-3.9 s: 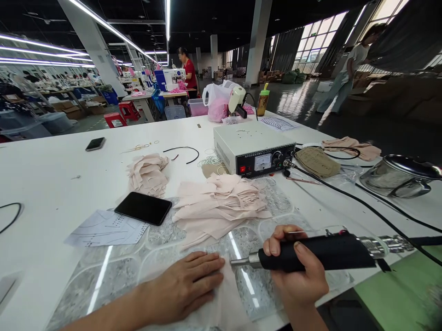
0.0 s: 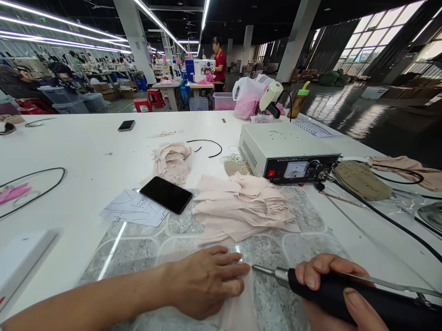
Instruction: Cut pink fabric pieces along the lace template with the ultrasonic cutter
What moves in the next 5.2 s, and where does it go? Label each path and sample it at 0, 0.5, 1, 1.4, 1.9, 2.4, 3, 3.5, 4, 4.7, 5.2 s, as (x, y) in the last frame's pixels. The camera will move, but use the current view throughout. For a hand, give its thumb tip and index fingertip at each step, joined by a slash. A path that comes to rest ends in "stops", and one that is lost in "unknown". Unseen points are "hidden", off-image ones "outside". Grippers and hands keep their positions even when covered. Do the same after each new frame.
black handheld ultrasonic cutter: (363, 300) (360, 299) (360, 297) (380, 305) (390, 309) (389, 305) (415, 329) (405, 330) outside outside outside
flat pale pink fabric piece: (214, 290) (214, 290) (214, 290) (214, 288) (216, 286) (217, 283) (216, 286) (215, 287) (217, 289) (215, 289) (215, 274)
left hand: (226, 301)/(238, 289) (226, 300)/(237, 291) (227, 300)/(237, 290) (232, 298)/(249, 284) outside/(256, 288) outside/(258, 291) outside/(258, 297) outside/(256, 295) outside/(258, 295) outside/(258, 301) (236, 327)/(254, 289)
right hand: (346, 284)/(335, 272) (339, 276)/(332, 275) (331, 273)/(326, 272) (340, 275)/(335, 269) (340, 278)/(336, 271) (340, 274)/(337, 269) (360, 292)/(349, 283) (353, 296)/(343, 288) (371, 308)/(360, 296) (363, 316)/(352, 308) outside/(384, 324)

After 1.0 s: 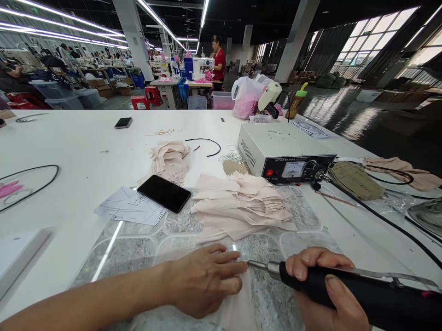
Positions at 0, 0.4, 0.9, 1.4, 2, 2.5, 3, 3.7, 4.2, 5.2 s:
black handheld ultrasonic cutter: (356, 292) (374, 300) (384, 304) (383, 300) (407, 323) (398, 323) outside outside outside outside
flat pale pink fabric piece: (213, 288) (213, 286) (214, 284) (216, 281) (214, 284) (213, 285) (215, 287) (213, 287) (214, 273) (208, 286)
left hand: (226, 298)/(235, 288) (230, 296)/(247, 282) outside/(254, 285) outside/(256, 288) outside/(256, 294) outside/(254, 293) outside/(256, 293) outside/(256, 298) (234, 324)/(252, 286) outside/(261, 298)
right hand: (329, 270)/(323, 269) (337, 272)/(332, 266) (337, 275)/(332, 268) (337, 271)/(333, 266) (356, 288)/(345, 279) (349, 292)/(340, 285) (366, 304)/(355, 292) (358, 311)/(348, 304) outside/(379, 318) (394, 326)/(379, 312)

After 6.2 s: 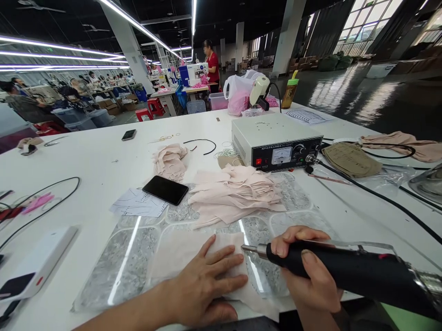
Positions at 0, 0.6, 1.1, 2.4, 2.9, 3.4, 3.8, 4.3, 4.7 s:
black handheld ultrasonic cutter: (340, 267) (346, 285) (342, 283) (386, 320) (393, 323) (344, 274) (316, 247) (317, 245) (334, 259)
flat pale pink fabric piece: (202, 260) (202, 264) (202, 264) (198, 254) stops
left hand: (234, 320)/(247, 280) (234, 325)/(247, 282) (234, 325)/(248, 281) (238, 309)/(251, 279) (245, 317)/(258, 283) (247, 319)/(258, 284) (245, 318)/(259, 283) (247, 318)/(260, 284) (244, 319)/(259, 286)
right hand: (306, 248)/(303, 242) (314, 265)/(309, 264) (312, 265)/(308, 266) (374, 311)/(353, 296) (372, 311)/(354, 296) unknown

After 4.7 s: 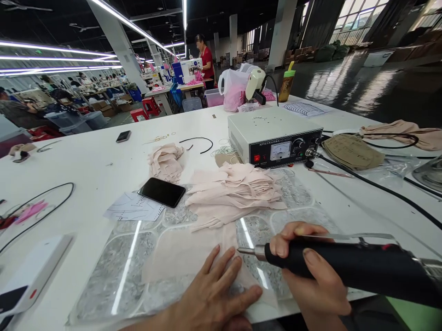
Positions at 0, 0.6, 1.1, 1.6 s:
black handheld ultrasonic cutter: (340, 265) (341, 273) (353, 284) (359, 288)
right hand: (304, 244)/(298, 236) (302, 252)/(301, 250) (313, 261)/(311, 258) (319, 266)/(316, 265)

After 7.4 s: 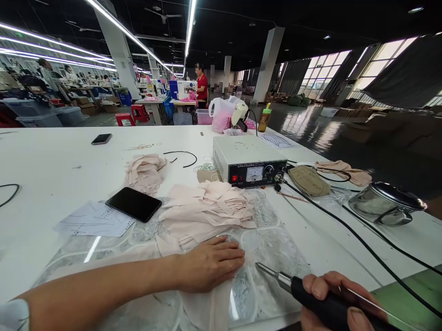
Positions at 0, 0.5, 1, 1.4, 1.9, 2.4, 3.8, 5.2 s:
left hand: (234, 276)/(245, 266) (233, 277)/(248, 270) (232, 278)/(248, 274) (231, 279)/(249, 275) (230, 281)/(247, 277) stops

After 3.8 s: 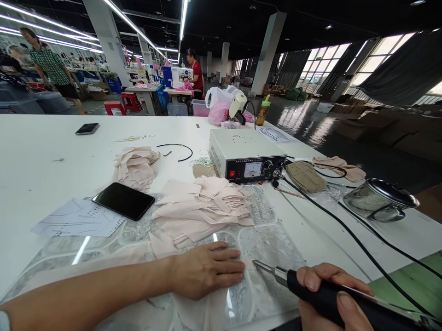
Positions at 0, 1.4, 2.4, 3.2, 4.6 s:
black handheld ultrasonic cutter: (342, 303) (340, 312) (348, 313) (345, 317) outside
left hand: (227, 285)/(241, 280) (229, 284)/(242, 279) (229, 283)/(239, 283) (230, 284)/(239, 281) (220, 307)/(234, 300)
right hand: (337, 289)/(338, 289) (326, 294)/(327, 289) (339, 297)/(342, 292) (332, 294)/(332, 289) (342, 307)/(345, 304)

